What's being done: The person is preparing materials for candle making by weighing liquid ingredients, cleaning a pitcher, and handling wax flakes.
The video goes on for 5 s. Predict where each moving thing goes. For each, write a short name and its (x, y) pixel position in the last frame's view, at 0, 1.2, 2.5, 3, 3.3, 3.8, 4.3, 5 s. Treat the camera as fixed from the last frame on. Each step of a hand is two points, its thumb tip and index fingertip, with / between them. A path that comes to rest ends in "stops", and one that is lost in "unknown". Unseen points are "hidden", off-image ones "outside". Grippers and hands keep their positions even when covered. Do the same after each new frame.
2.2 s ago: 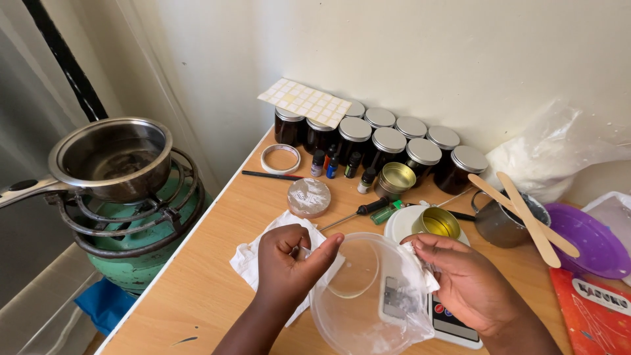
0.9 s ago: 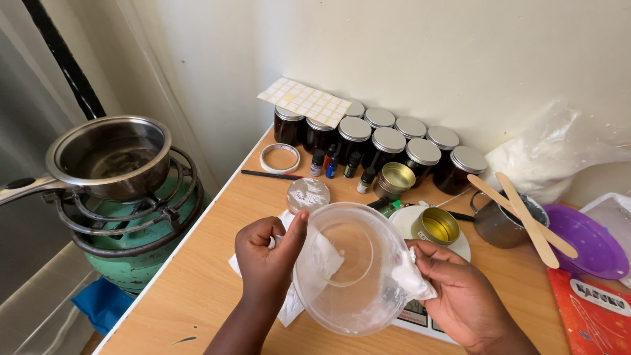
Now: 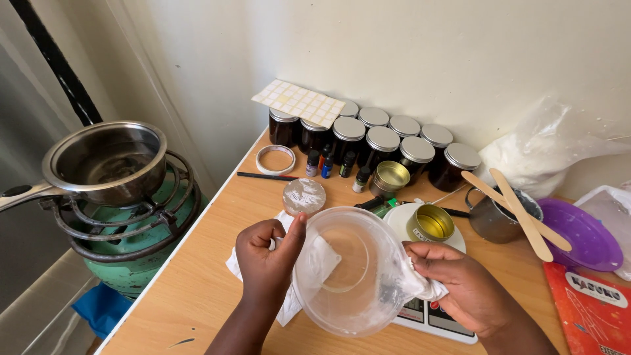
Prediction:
clear plastic pitcher: (351, 269) (345, 255) (312, 222) (324, 238) (361, 256) stops
small crumpled white tissue: (422, 281) (416, 270) (390, 270) (385, 262) (396, 261) (409, 243) (409, 251) (424, 251)
left hand: (302, 217)/(271, 254) (289, 211)/(262, 253) (251, 198)/(236, 247) (267, 198)/(245, 235) (263, 211)/(259, 219) (400, 267)/(395, 258) (361, 238)/(359, 241) (400, 254)/(394, 256)
right hand: (413, 264)/(391, 257) (418, 251)/(404, 243) (397, 246)/(382, 244) (404, 248)/(387, 243) (414, 242)/(402, 243) (414, 265)/(413, 237) (456, 254)/(448, 231) (432, 262)/(423, 220)

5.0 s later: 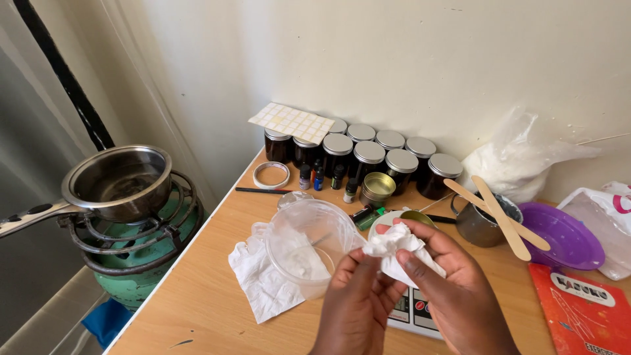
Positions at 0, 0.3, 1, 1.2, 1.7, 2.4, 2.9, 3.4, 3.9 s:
clear plastic pitcher: (310, 247) (310, 247) (310, 247) (310, 247) (315, 249) (327, 269) (333, 268) (324, 262) (321, 262)
small crumpled white tissue: (398, 249) (433, 243) (427, 268) (435, 258) (420, 232) (399, 254) (409, 273) (405, 282) (402, 287)
left hand: (378, 254)/(373, 256) (428, 303)/(419, 296) (408, 298)/(406, 277) (253, 193)/(271, 202) (271, 231)/(253, 261) (293, 237)/(268, 263) (287, 237)/(270, 266) (271, 229)/(259, 263) (268, 227)/(254, 260)
right hand: (402, 257)/(397, 222) (429, 247)/(431, 227) (425, 290)/(419, 265) (431, 275)/(430, 255) (423, 232)/(418, 207) (394, 257)/(385, 243) (410, 265)/(393, 252) (405, 272)/(385, 260) (403, 279)/(381, 266)

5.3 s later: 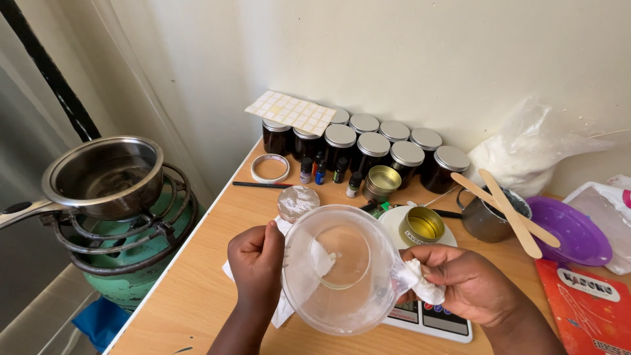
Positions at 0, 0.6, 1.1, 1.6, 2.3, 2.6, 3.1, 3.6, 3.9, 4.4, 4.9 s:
clear plastic pitcher: (341, 269) (331, 253) (333, 249) (320, 234) (323, 238) (334, 244) (329, 242) (326, 239) (319, 230) (333, 235) (303, 223)
small crumpled white tissue: (420, 281) (401, 259) (394, 253) (357, 302) (397, 242) (390, 241) (385, 238) (390, 231) (369, 251) (349, 286) (616, 246)
left hand: (274, 226)/(257, 262) (263, 227)/(249, 263) (263, 227)/(252, 266) (256, 224)/(244, 265) (257, 223)/(245, 257) (269, 230)/(254, 267) (266, 231)/(256, 271) (262, 231)/(251, 268) (261, 232)/(254, 271) (273, 238)/(276, 279) (236, 226)/(232, 267)
right hand: (426, 272)/(399, 266) (409, 258)/(396, 232) (401, 263)/(395, 242) (359, 295)/(347, 292) (399, 254)/(395, 230) (396, 248)/(396, 234) (401, 242)/(395, 235) (392, 251)/(398, 230) (374, 269)/(379, 251) (362, 296)/(350, 273) (610, 254)/(609, 227)

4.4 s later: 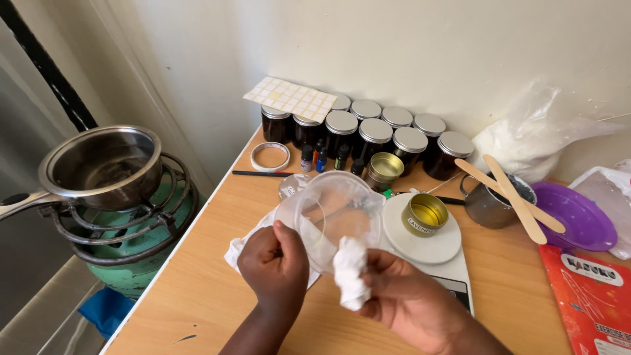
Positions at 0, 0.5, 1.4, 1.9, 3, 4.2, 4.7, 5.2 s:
clear plastic pitcher: (335, 221) (305, 209) (246, 191) (232, 187) (244, 191) (324, 198) (341, 209) (353, 212)
small crumpled white tissue: (351, 272) (620, 230) hidden hidden hidden hidden hidden hidden
large white paper towel: (276, 232) (276, 232) (276, 232) (338, 194) (350, 304) (346, 231) (394, 202) (403, 190)
left hand: (274, 225)/(278, 266) (236, 213)/(233, 255) (179, 201)/(182, 213) (163, 204)/(163, 225) (178, 202)/(176, 226) (276, 225)/(265, 246) (289, 230)/(278, 255) (297, 227)/(286, 252)
right hand: (365, 281)/(352, 259) (613, 238)/(613, 211) (323, 253)/(328, 236) (375, 221)/(358, 213) (361, 318)/(355, 314) (333, 257)/(345, 240) (388, 230)/(397, 196) (412, 217)/(404, 180)

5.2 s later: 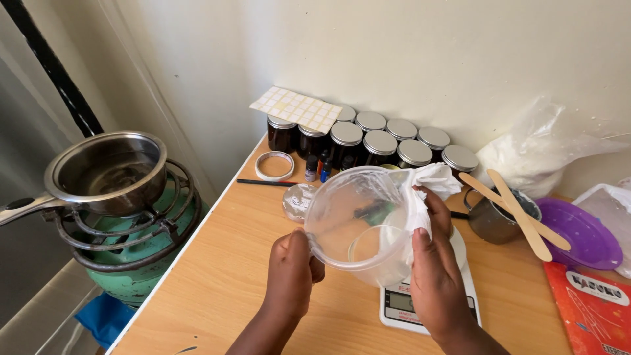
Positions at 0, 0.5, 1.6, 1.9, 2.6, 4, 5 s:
clear plastic pitcher: (361, 224) (372, 227) (379, 238) (382, 238) (375, 239) (370, 241) (401, 291)
large white paper towel: (418, 205) (423, 206) (427, 206) (431, 202) (429, 235) (434, 225) (408, 223)
left hand: (305, 237)/(293, 262) (316, 241)/(305, 265) (313, 239)/(304, 268) (315, 241)/(308, 272) (307, 253)/(303, 284) (307, 233)/(294, 258) (329, 242)/(315, 276)
right hand: (423, 231)/(414, 193) (425, 225)/(429, 185) (442, 222)/(436, 196) (446, 216)/(443, 193) (443, 211)/(420, 201) (449, 222)/(432, 195) (432, 227)/(411, 226)

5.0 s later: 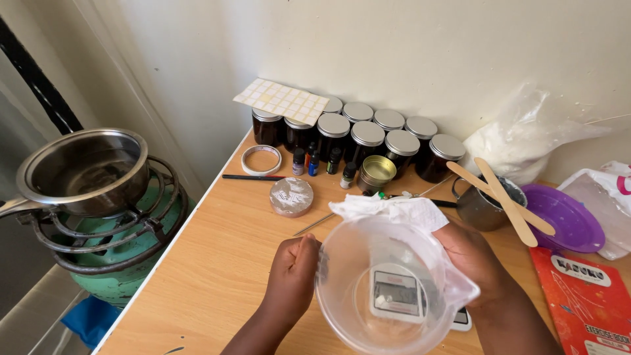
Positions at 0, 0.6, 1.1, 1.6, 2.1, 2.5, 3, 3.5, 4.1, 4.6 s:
clear plastic pitcher: (386, 284) (384, 317) (376, 314) (378, 294) (366, 286) (336, 236) (347, 260) (363, 273) (346, 260) (323, 239)
large white paper towel: (392, 215) (384, 241) (380, 238) (369, 241) (385, 236) (439, 235) (402, 247) (389, 239) (380, 231) (385, 234)
left hand: (314, 236)/(300, 271) (333, 250)/(305, 283) (326, 252)/(300, 285) (309, 235)/(295, 271) (290, 231)/(276, 265) (265, 220)/(253, 254) (279, 224)/(266, 257) (299, 228)/(283, 258) (266, 225)/(259, 259) (245, 229)/(243, 265)
right hand: (416, 218)/(397, 217) (385, 220)/(377, 212) (363, 245)/(372, 231) (389, 233)/(357, 230) (411, 222)/(390, 231) (456, 207)/(442, 230) (389, 216)/(387, 207) (384, 240)/(371, 221) (384, 279)/(366, 246) (402, 228)/(387, 210)

